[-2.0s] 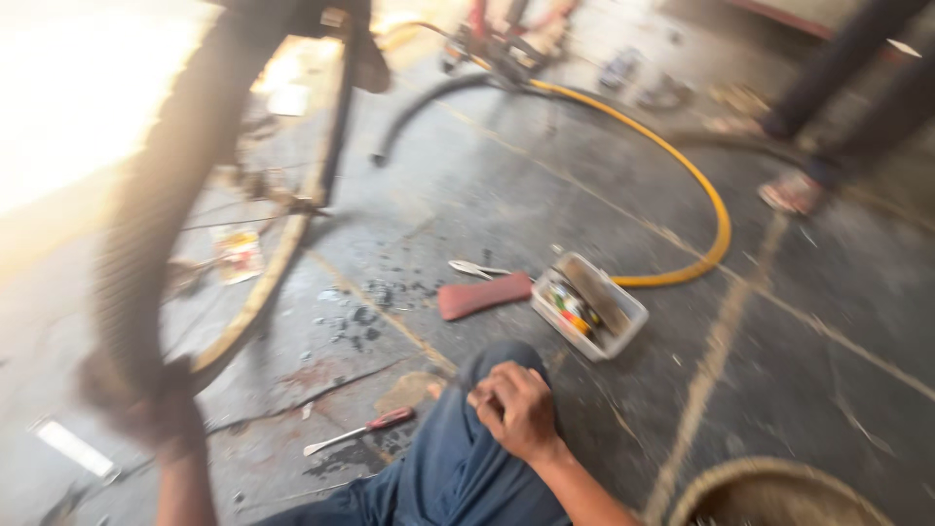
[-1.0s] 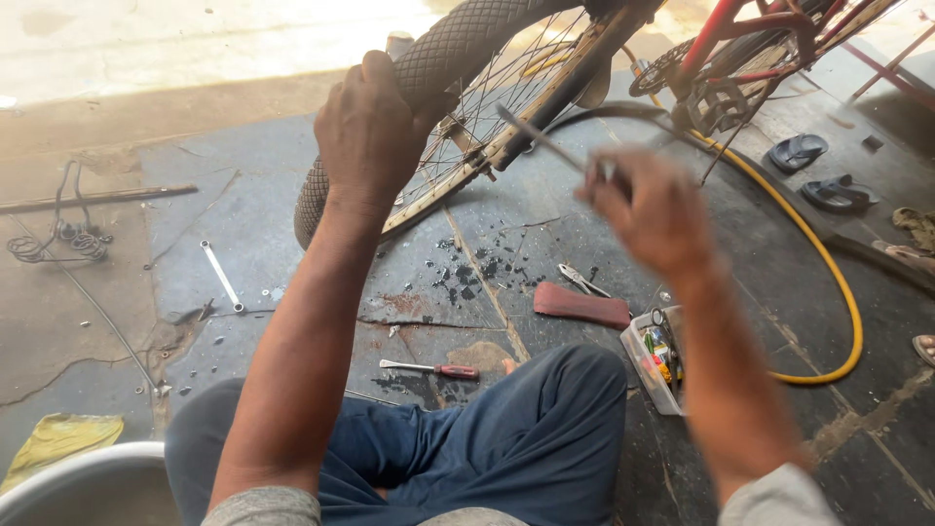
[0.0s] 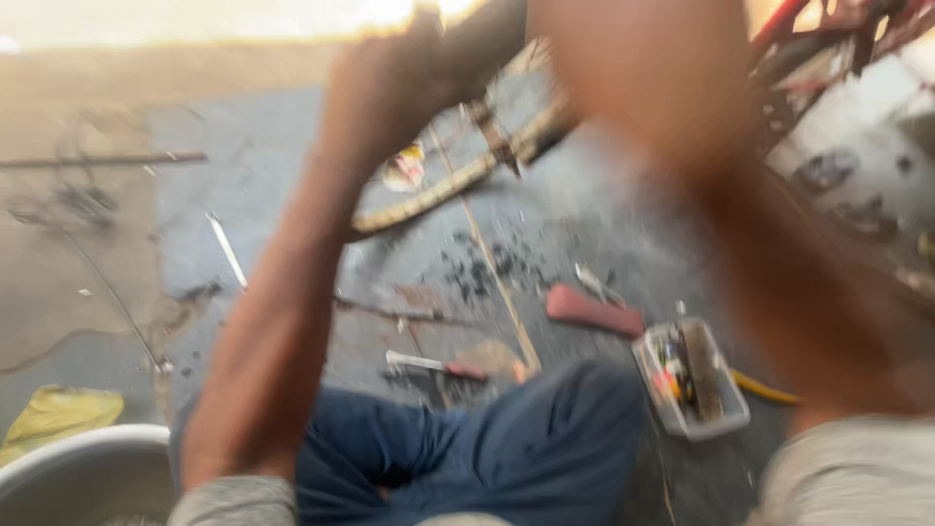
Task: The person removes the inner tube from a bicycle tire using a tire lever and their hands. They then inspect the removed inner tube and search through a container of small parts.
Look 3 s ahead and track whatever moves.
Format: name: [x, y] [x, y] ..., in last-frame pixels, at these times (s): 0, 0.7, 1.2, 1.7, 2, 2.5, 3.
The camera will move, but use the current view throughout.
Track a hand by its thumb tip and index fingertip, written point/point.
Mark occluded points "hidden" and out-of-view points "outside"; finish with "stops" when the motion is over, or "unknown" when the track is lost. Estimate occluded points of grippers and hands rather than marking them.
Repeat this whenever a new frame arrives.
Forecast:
bicycle front wheel with knobby tire: [470, 105] [486, 94] [467, 85] [477, 82] [479, 88] [486, 104] [475, 113]
metal tire lever with dark red handle: [592, 75] [541, 110] [480, 119] [461, 157] [463, 196] [465, 237] [462, 272]
left hand: [481, 86]/[445, 36] [398, 147]/[348, 131] [388, 144]/[349, 123] [374, 158]/[334, 138] [375, 197]/[361, 163] [360, 204]/[324, 153] [344, 214]/[328, 190]

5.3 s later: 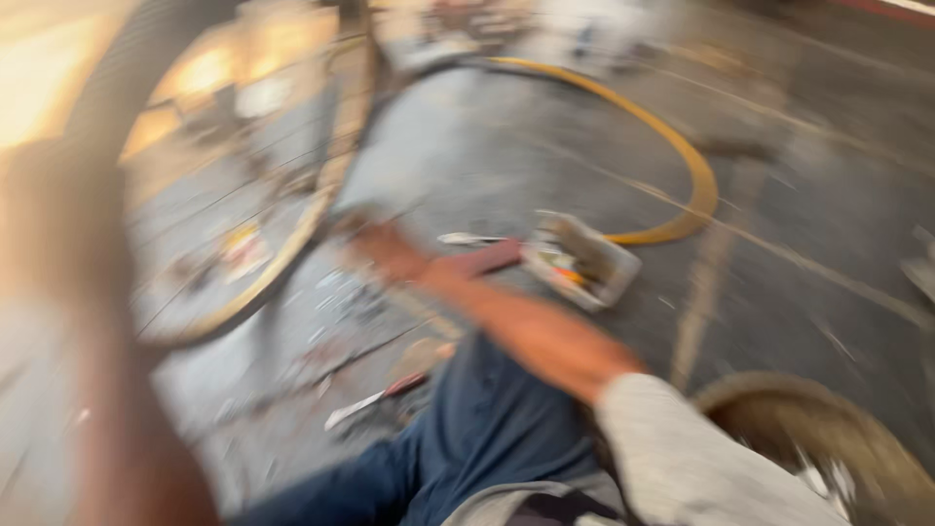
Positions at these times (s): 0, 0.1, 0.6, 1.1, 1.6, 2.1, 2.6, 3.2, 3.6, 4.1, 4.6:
bicycle front wheel with knobby tire: hidden [229, 167] [212, 171] [194, 141] [207, 155] [231, 171] [235, 173] [247, 143] [234, 147] stops
metal tire lever with dark red handle: hidden hidden hidden [226, 153] [316, 210] [371, 244] [394, 238] [387, 249] [368, 241] [243, 10] [253, 19]
right hand: [333, 254]/[334, 247] [344, 199]/[344, 184] [237, 63]/[222, 36] [245, 156]/[247, 142] [216, 265]/[212, 237] [340, 237]/[350, 249] [372, 217]/[369, 241] [359, 226]/[357, 253] [345, 232]/[353, 246] [275, 7]/[276, 9] outside

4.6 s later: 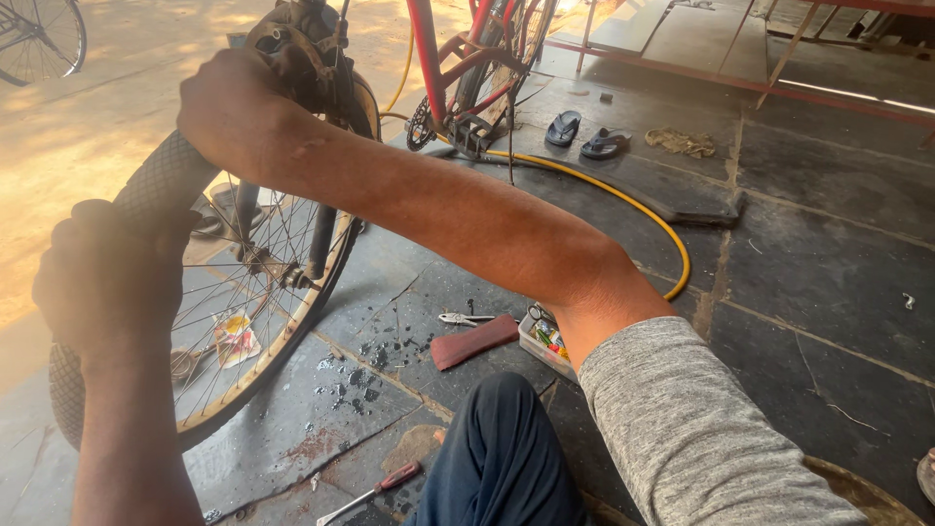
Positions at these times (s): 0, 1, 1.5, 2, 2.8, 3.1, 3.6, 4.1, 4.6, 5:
metal tire lever with dark red handle: [262, 148] [277, 158] [302, 326] [302, 304] [190, 130] [271, 239] [290, 253] [266, 273] [243, 292] [240, 313]
left hand: [190, 214]/[118, 247] [170, 225]/[112, 254] [183, 216]/[123, 235] [176, 234]/[96, 226] [150, 332]/[105, 341] [139, 311]/[82, 307] [238, 165]/[184, 150] [225, 170]/[165, 149] [138, 349]/[84, 363] [127, 374]/[97, 355]
right hand: [238, 131]/[233, 125] [236, 181]/[241, 175] [291, 327]/[291, 321] [295, 313]/[307, 310] [174, 205]/[178, 201] [208, 236]/[217, 234] [210, 254]/[217, 232] [205, 317]/[210, 309] [229, 304]/[240, 296] [114, 370]/[102, 352]

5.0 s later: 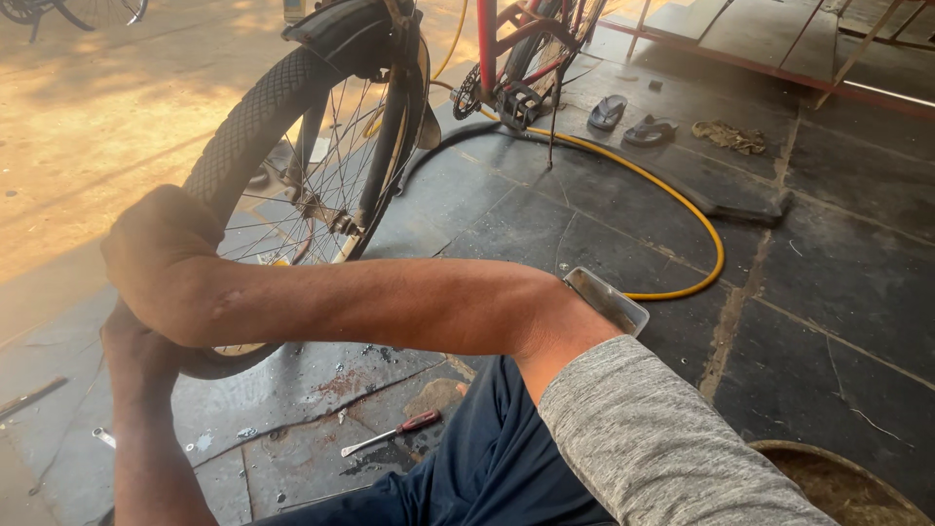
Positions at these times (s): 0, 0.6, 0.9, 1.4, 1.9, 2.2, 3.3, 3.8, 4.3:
bicycle front wheel with knobby tire: [299, 202] [294, 201] [289, 196] [295, 194] [303, 192] [299, 194] hidden hidden [267, 259]
metal tire lever with dark red handle: [294, 247] [288, 272] [254, 279] [276, 268] [282, 284] [282, 280] [286, 363] [299, 385] hidden
left hand: [191, 292]/[165, 273] [179, 296]/[167, 293] [198, 156]/[187, 148] [240, 173]/[241, 158] [272, 158]/[239, 187] [272, 155]/[241, 185] unknown
right hand: [184, 283]/[175, 266] [243, 276]/[249, 269] [245, 287]/[250, 280] [247, 274]/[244, 262] [220, 294]/[224, 295] [219, 297]/[224, 300] [237, 365]/[237, 360] [256, 381]/[255, 360] [259, 383]/[256, 378]

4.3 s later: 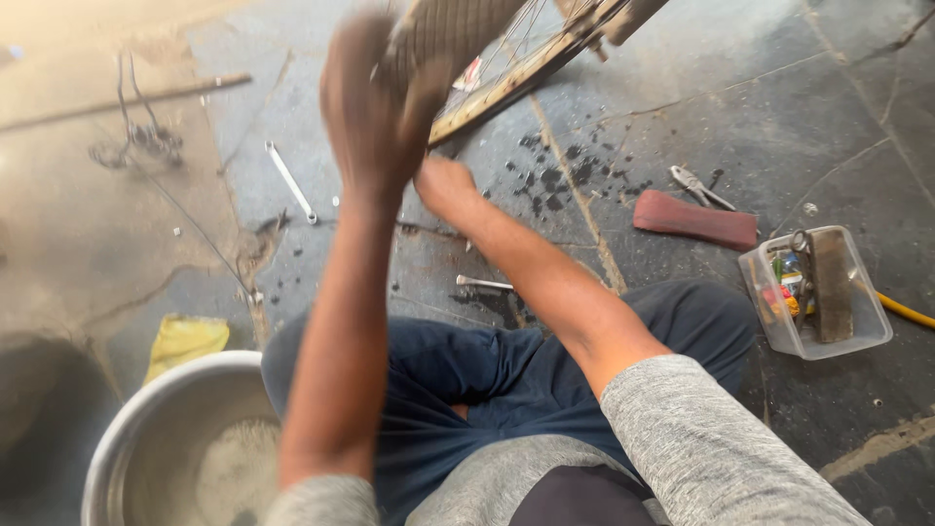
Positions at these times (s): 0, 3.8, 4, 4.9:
bicycle front wheel with knobby tire: [489, 37] outside outside outside
metal tire lever with dark red handle: hidden [582, 135] [575, 136] [607, 98]
left hand: [443, 91]/[371, 41] outside [369, 113]/[318, 89] outside
right hand: [413, 167]/[412, 159] [587, 64]/[571, 84] [563, 64]/[555, 84] [599, 48]/[592, 81]

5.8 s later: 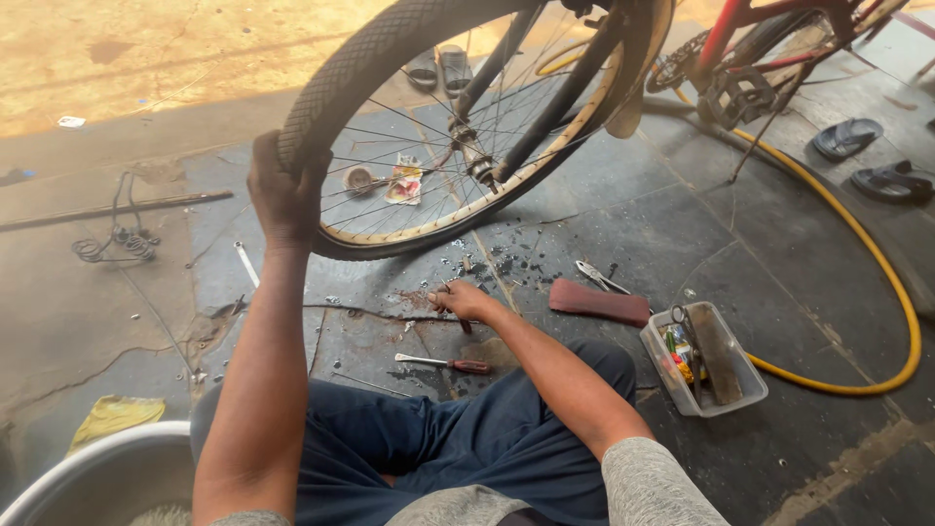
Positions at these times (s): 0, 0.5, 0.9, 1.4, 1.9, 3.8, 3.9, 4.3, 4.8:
bicycle front wheel with knobby tire: [460, 129] [452, 117] [450, 123] [441, 128] [432, 131] [444, 156] [445, 151] [446, 126] [446, 155]
metal tire lever with dark red handle: [456, 304] [444, 308] [453, 259] [410, 122] [332, 120] hidden hidden [379, 183] [357, 234]
left hand: [329, 144]/[290, 129] [334, 146]/[317, 136] [353, 170]/[319, 160] [356, 171]/[336, 152] [358, 177]/[344, 157] [356, 200]/[343, 169] [349, 197]/[334, 162] [335, 180]/[297, 158] [332, 190]/[292, 159]
right hand: [413, 292]/[418, 303] [433, 319]/[438, 312] [454, 266]/[454, 252] [426, 119]/[431, 103] [331, 84]/[335, 77] unknown

